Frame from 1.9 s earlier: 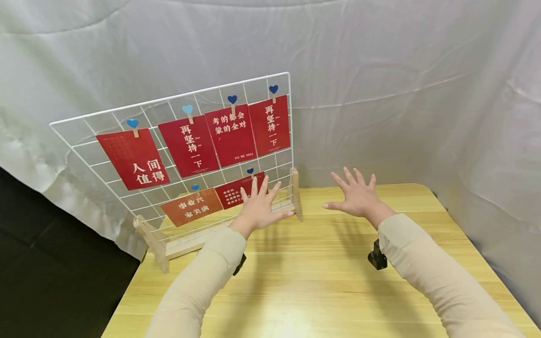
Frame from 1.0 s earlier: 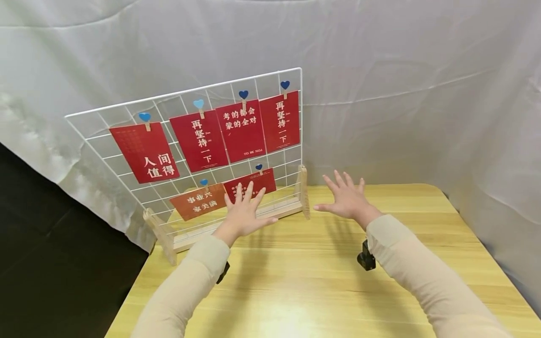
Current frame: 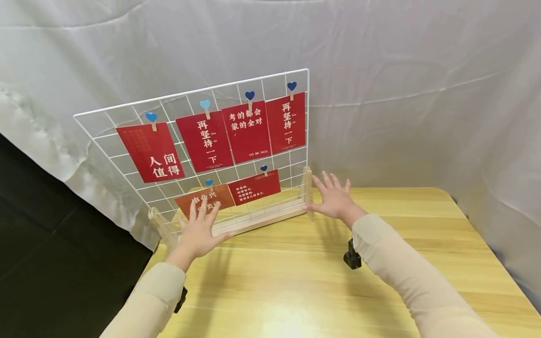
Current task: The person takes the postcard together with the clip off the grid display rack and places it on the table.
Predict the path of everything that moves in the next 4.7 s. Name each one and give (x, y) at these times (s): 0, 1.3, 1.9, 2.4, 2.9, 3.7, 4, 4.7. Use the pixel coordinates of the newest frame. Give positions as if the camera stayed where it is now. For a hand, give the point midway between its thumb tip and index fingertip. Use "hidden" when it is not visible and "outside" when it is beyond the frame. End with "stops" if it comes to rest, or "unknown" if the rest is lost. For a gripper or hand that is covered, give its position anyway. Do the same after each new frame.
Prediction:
left hand: (228, 217) (172, 217) (166, 210) unknown

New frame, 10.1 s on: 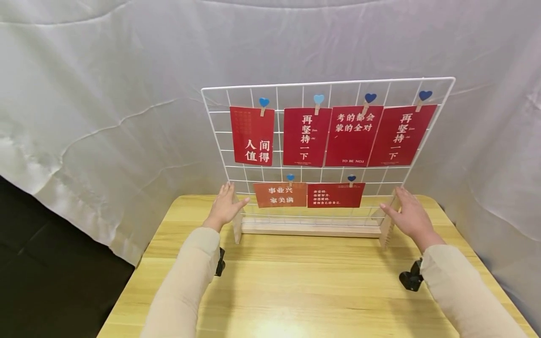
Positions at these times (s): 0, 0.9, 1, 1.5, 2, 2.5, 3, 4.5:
right hand: (391, 196) (373, 192) (368, 191) (346, 187) (325, 179) (307, 160) (298, 139) (263, 100)

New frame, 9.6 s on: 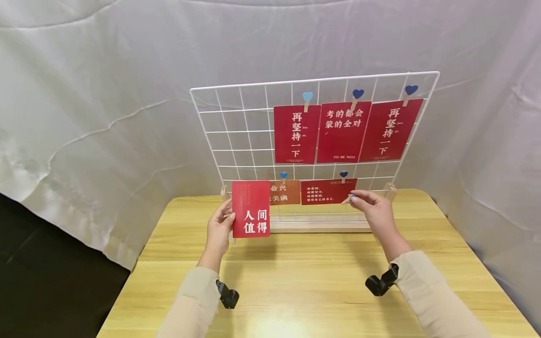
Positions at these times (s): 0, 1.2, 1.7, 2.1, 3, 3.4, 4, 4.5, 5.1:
red postcard reading 人间值得: (251, 208) (244, 242) (241, 250) (239, 257) (237, 267) stops
wooden clip with medium-blue heart: (349, 198) (378, 238) (385, 248) (385, 254) (384, 261) stops
left hand: (234, 206) (229, 238) (226, 247) (224, 254) (224, 264) (224, 264) (224, 263) (220, 264) (223, 248)
right hand: (356, 197) (382, 235) (386, 243) (385, 250) (387, 258) (387, 258) (387, 255) (388, 253) (373, 232)

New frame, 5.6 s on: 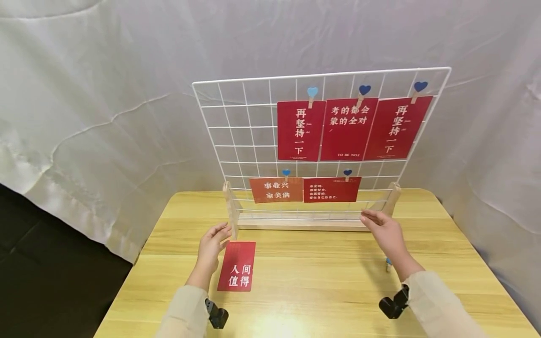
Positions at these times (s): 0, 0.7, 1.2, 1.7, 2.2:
left hand: (228, 226) (237, 203) (248, 178) (265, 160) (274, 148)
right hand: (365, 214) (351, 184) (342, 161) (331, 138) (325, 117)

